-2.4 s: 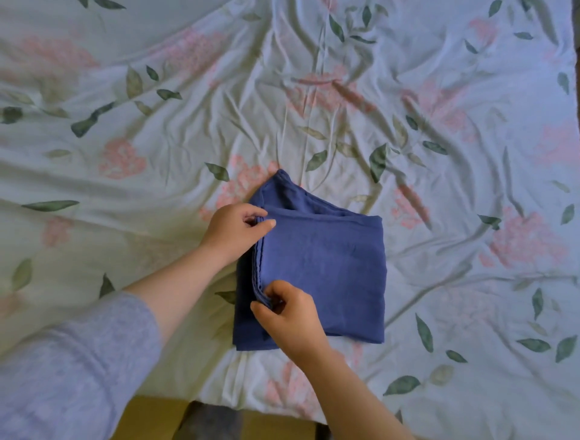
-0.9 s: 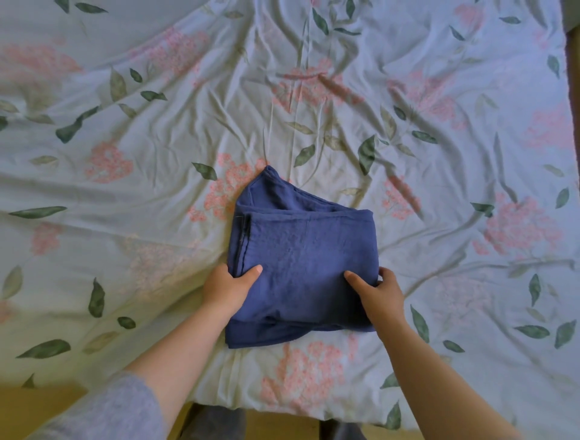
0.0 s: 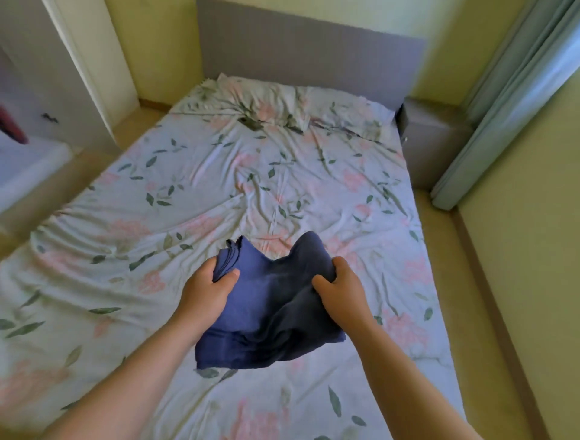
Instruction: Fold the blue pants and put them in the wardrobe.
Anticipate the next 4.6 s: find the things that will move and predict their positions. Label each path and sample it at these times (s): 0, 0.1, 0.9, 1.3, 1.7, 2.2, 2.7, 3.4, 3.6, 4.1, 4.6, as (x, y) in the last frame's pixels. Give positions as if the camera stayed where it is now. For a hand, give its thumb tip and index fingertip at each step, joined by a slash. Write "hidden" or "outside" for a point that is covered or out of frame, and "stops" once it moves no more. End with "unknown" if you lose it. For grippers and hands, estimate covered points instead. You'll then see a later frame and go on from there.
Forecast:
blue pants: (270, 308) (273, 294) hidden hidden hidden hidden outside outside outside outside outside
left hand: (236, 266)/(239, 261) (231, 247)/(234, 237) unknown
right hand: (317, 279)/(322, 276) (322, 257)/(327, 254) unknown

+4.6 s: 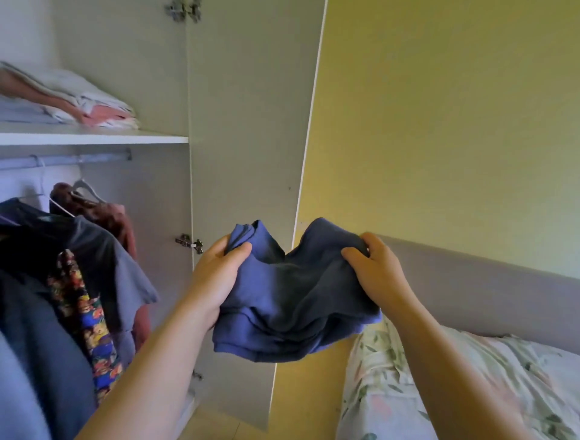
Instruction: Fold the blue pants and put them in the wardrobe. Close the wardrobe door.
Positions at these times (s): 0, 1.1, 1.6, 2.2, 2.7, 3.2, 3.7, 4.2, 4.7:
blue pants: (295, 295) (104, 118) (16, 71) outside stops
left hand: (249, 243)/(255, 235) (40, 63)/(43, 58) outside outside outside outside (73, 99)/(65, 93) (4, 62)/outside unknown
right hand: (347, 251)/(354, 256) (142, 81)/(149, 87) (60, 38)/(67, 45) (24, 80)/(27, 87) (15, 73)/(19, 72) (66, 84)/(66, 85) (140, 106)/(136, 99) (88, 72)/(90, 63) outside

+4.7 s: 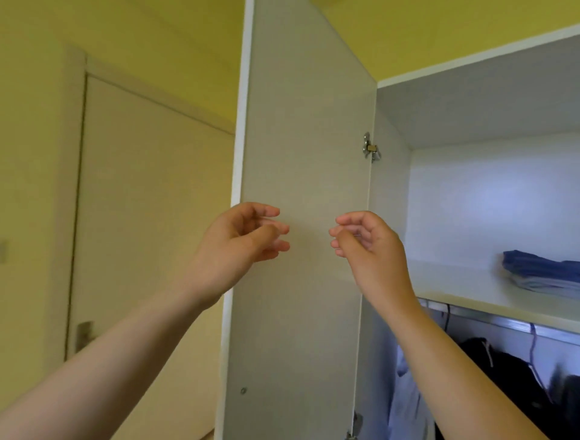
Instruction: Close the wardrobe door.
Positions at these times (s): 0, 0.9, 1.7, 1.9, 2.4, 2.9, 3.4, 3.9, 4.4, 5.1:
white wardrobe door with black knob: (304, 227) (319, 246) (487, 256) (489, 261) (455, 247) outside stops
left hand: (274, 228)/(279, 216) (284, 242)/(274, 253) (575, 316)/(558, 272) outside outside/(576, 277) outside unknown
right hand: (339, 231)/(335, 224) (368, 241)/(364, 233) outside outside outside outside unknown

